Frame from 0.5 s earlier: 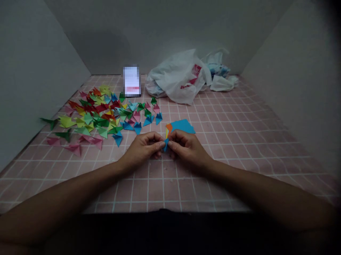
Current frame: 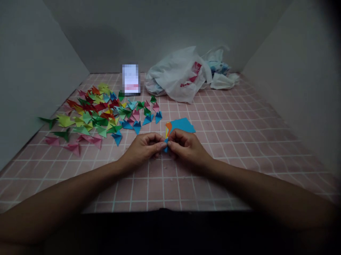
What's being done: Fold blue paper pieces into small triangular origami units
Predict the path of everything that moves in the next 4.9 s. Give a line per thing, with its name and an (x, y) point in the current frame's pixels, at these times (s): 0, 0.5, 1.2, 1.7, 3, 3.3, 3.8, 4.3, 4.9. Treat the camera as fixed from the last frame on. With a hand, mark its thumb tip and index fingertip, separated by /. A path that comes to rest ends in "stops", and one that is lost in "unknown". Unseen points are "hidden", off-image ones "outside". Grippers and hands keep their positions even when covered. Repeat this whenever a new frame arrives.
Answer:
small folded blue origami piece: (166, 145) (167, 149) (165, 142) (166, 145) (166, 145) (167, 144) (167, 144) (165, 143) (161, 138)
left hand: (169, 145)/(164, 146) (170, 147)/(164, 151) (167, 141)/(163, 141) (168, 144)/(163, 145) (169, 144)/(164, 144) (168, 143)/(164, 144) (169, 142)/(164, 144) (168, 141)/(163, 142) (164, 136)/(158, 138)
right hand: (167, 144)/(172, 146) (166, 139)/(171, 148) (164, 141)/(168, 142) (167, 143)/(170, 141) (170, 142)/(169, 143) (170, 141)/(170, 143) (171, 141)/(168, 144) (170, 141)/(165, 145) (168, 144)/(160, 140)

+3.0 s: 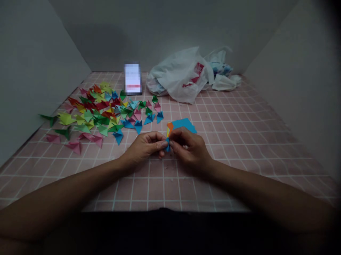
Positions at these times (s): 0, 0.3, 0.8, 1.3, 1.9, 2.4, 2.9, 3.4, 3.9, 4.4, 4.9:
small folded blue origami piece: (168, 145) (168, 144) (168, 144) (167, 143) (163, 137) (166, 139) (168, 144) (167, 144) (168, 149) (168, 145) (165, 135)
left hand: (170, 144)/(165, 144) (170, 143)/(166, 144) (171, 142)/(165, 144) (170, 141)/(164, 142) (165, 136)/(159, 138) (168, 138)/(163, 139) (170, 143)/(167, 143) (169, 144)/(165, 144) (172, 148)/(168, 148) (173, 151)/(165, 154) (169, 140)/(166, 138)
right hand: (171, 142)/(171, 143) (171, 141)/(171, 143) (173, 141)/(170, 144) (171, 141)/(166, 145) (169, 144)/(162, 140) (169, 141)/(171, 142) (169, 141)/(173, 145) (167, 141)/(172, 144) (167, 142)/(173, 150) (167, 143)/(175, 152) (166, 139)/(172, 143)

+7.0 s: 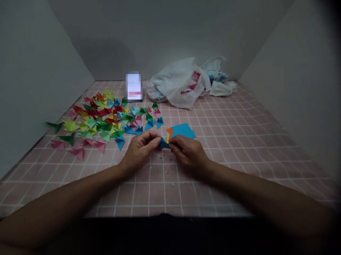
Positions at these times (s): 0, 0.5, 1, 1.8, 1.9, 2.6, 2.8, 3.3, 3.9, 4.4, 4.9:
small folded blue origami piece: (164, 143) (166, 142) (166, 144) (166, 148) (166, 148) (167, 150) (167, 149) (168, 150) (166, 147) stops
left hand: (162, 139)/(161, 141) (165, 144)/(161, 138) (166, 146)/(165, 144) (168, 148)/(167, 148) (168, 149)/(166, 149) (168, 149)/(166, 150) (168, 149)/(166, 150) (169, 150)/(167, 150) (166, 147)/(165, 146) stops

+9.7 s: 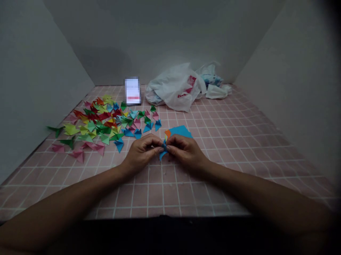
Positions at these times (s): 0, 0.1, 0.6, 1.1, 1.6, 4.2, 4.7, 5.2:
small folded blue origami piece: (164, 149) (164, 149) (165, 151) (158, 146) (157, 146) (154, 141) stops
left hand: (163, 148)/(163, 149) (164, 148)/(164, 149) (165, 150)/(164, 149) (157, 143)/(157, 144) (155, 145)/(157, 146) (129, 87)/(127, 87) (136, 95)/(131, 93) unknown
right hand: (164, 148)/(167, 150) (165, 146)/(167, 149) (168, 147)/(162, 150) (168, 141)/(164, 145) (165, 145)/(158, 144) (172, 141)/(162, 131) stops

